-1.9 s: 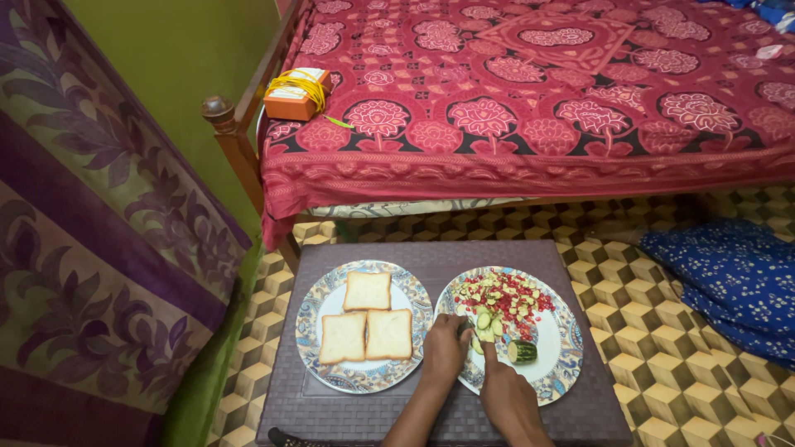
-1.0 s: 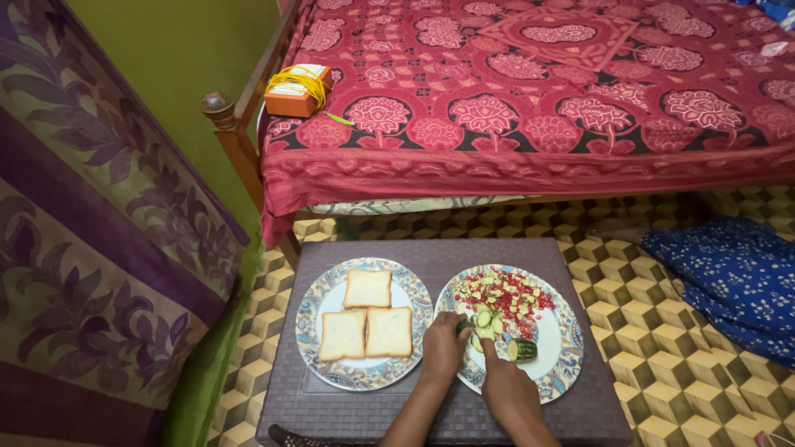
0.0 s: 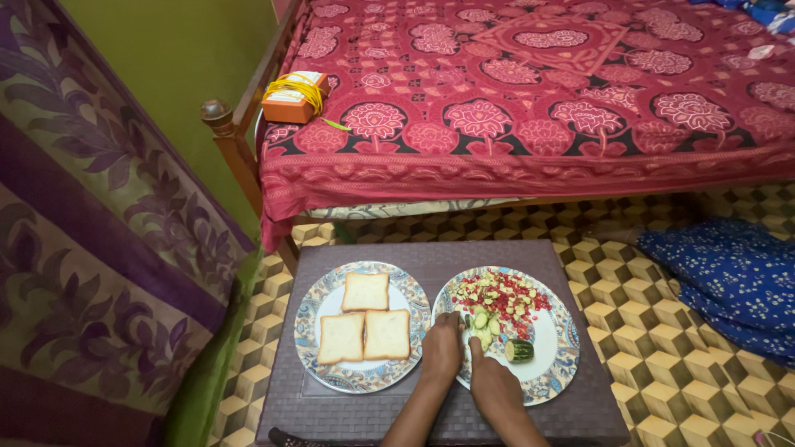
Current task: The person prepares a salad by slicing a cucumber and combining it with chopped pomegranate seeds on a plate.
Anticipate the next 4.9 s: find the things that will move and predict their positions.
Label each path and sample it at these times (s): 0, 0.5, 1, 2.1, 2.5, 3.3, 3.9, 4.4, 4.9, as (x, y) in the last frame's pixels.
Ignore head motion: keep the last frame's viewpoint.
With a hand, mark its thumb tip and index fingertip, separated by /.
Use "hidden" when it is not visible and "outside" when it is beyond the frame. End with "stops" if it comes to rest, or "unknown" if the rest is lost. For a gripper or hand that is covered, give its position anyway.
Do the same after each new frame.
small kitchen knife with pink handle: (472, 334) (479, 347) (486, 352) (481, 336) (478, 337) (506, 334) (477, 332) (466, 326) (467, 328)
right hand: (482, 366)/(477, 342) (491, 384)/(485, 359) (496, 388)/(490, 363) (492, 369)/(487, 341) (488, 373)/(486, 345) (508, 356)/(508, 336) (488, 359)/(483, 336) (479, 360)/(470, 325) (482, 362)/(473, 333)

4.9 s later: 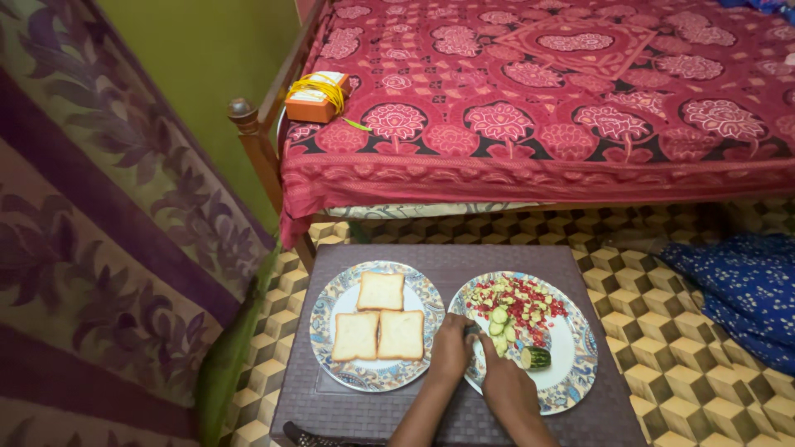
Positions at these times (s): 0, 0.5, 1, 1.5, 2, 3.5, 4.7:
small kitchen knife with pink handle: (479, 332) (483, 336) (486, 339) (491, 344) (494, 360) (483, 339) (499, 348)
left hand: (473, 337)/(469, 324) (472, 339)/(470, 325) (473, 336)/(470, 325) (467, 338)/(472, 324) (497, 330)/(492, 328) (534, 379)/(535, 363) (470, 323)/(468, 324)
right hand: (494, 366)/(485, 336) (499, 375)/(487, 341) (499, 373)/(493, 346) (506, 388)/(499, 350) (490, 377)/(487, 368) (497, 376)/(491, 343) (511, 388)/(503, 355)

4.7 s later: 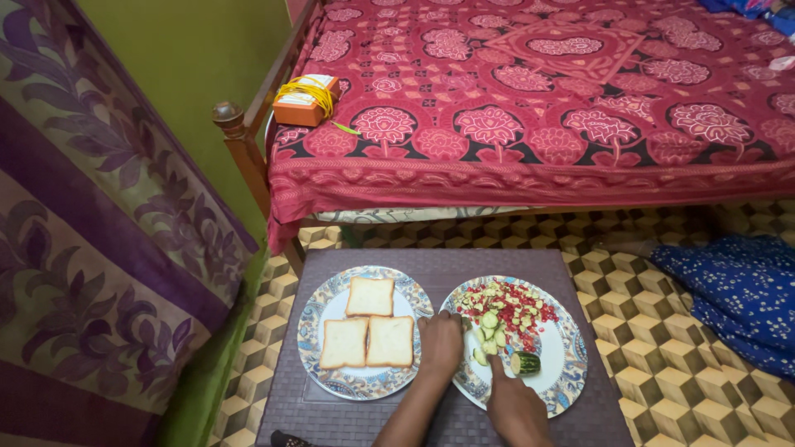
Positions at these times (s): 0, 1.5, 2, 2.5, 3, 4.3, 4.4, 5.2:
small kitchen knife with pink handle: (489, 350) (471, 332) (472, 335) (476, 347) (496, 347) (476, 337) (477, 340) (479, 350)
right hand: (500, 391)/(493, 357) (481, 357)/(477, 337) (480, 360)/(476, 340) (484, 376)/(480, 352) (499, 388)/(500, 352) (485, 369)/(484, 340) (485, 377)/(484, 345) (487, 388)/(484, 359)

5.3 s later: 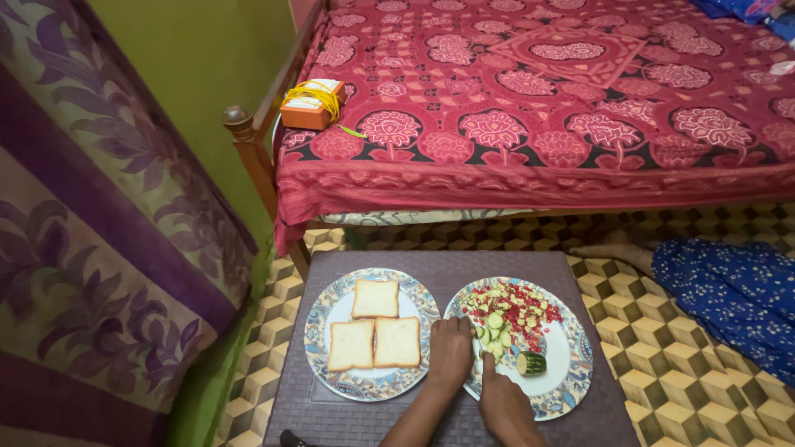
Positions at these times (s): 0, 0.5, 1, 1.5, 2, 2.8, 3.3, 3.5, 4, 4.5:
short dark green cucumber piece: (476, 330) (459, 313) (463, 319) (474, 328) (475, 329) (475, 329) (475, 330) (473, 329) (473, 330) (472, 335)
left hand: (471, 332)/(468, 327) (460, 315)/(456, 304) (461, 326)/(460, 306) (473, 334)/(472, 318) (474, 334)/(472, 329) (470, 332)/(469, 323) (470, 333)/(470, 324) (469, 332)/(468, 323) (469, 333)/(468, 325) (470, 337)/(468, 335)
right hand: (493, 388)/(490, 357) (493, 390)/(492, 360) (497, 395)/(495, 359) (499, 383)/(499, 349) (492, 378)/(489, 348) (489, 366)/(489, 338) (492, 379)/(490, 352) (492, 388)/(490, 359) (493, 371)/(496, 357) (484, 373)/(488, 350)

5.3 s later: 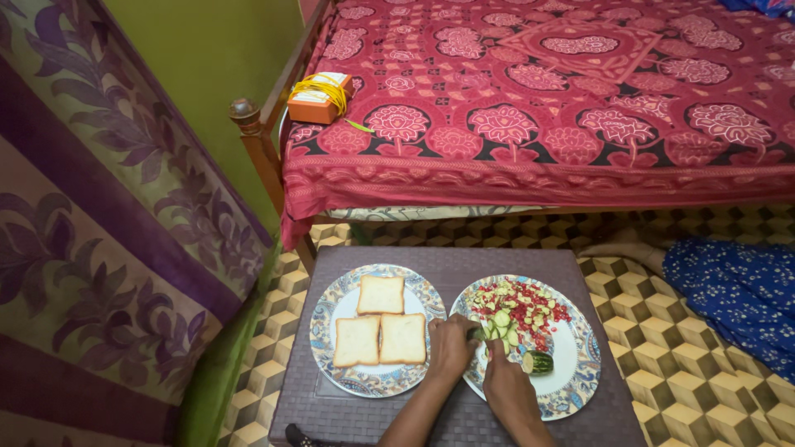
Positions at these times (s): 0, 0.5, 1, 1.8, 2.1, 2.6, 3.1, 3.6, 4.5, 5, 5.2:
short dark green cucumber piece: (478, 333) (477, 327) (468, 317) (475, 327) (476, 329) (477, 328) (478, 328) (477, 329) (476, 328) (470, 331) (469, 330)
left hand: (478, 342)/(480, 327) (478, 335)/(475, 318) (468, 321)/(463, 303) (476, 332)/(473, 320) (477, 333)/(476, 323) (474, 332)/(477, 322) (472, 335)/(474, 324) (472, 333)/(475, 328) (471, 335)/(471, 324) (471, 333)/(468, 330) (469, 334)/(466, 328)
right hand: (491, 357)/(492, 346) (497, 372)/(498, 356) (499, 385)/(501, 359) (494, 367)/(495, 347) (495, 369)/(493, 349) (489, 359)/(487, 337) (487, 370)/(488, 350) (494, 389)/(490, 364) (490, 369)/(490, 346) (485, 358)/(485, 335) (487, 360)/(485, 339)

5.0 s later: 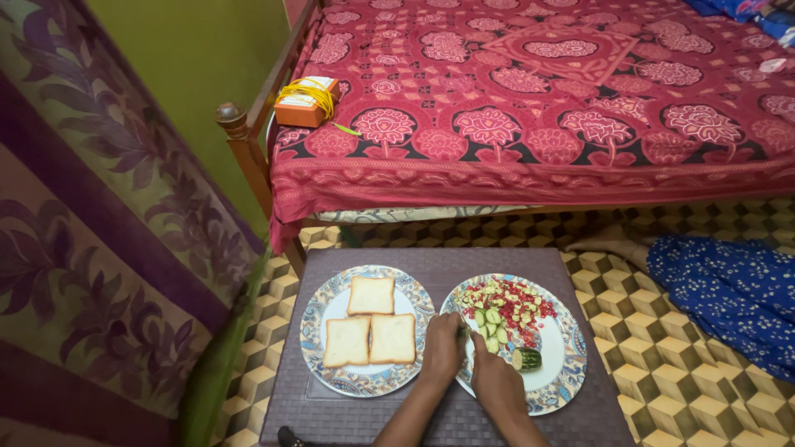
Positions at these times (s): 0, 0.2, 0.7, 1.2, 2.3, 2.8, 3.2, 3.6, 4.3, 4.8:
small kitchen knife with pink handle: (471, 332) (470, 333) (475, 343) (489, 350) (478, 343) (477, 342) (472, 332) (475, 339) (487, 353) (487, 347)
left hand: (464, 332)/(461, 329) (461, 333)/(458, 327) (463, 332)/(460, 324) (460, 329)/(455, 309) (466, 334)/(466, 325) (465, 332)/(466, 334) (460, 333)/(464, 335) stops
right hand: (478, 357)/(477, 334) (479, 359)/(478, 338) (485, 377)/(482, 350) (497, 381)/(496, 355) (487, 375)/(484, 349) (491, 376)/(485, 347) (484, 365)/(479, 336) (482, 370)/(480, 347) (498, 369)/(501, 355) (495, 367)/(495, 351)

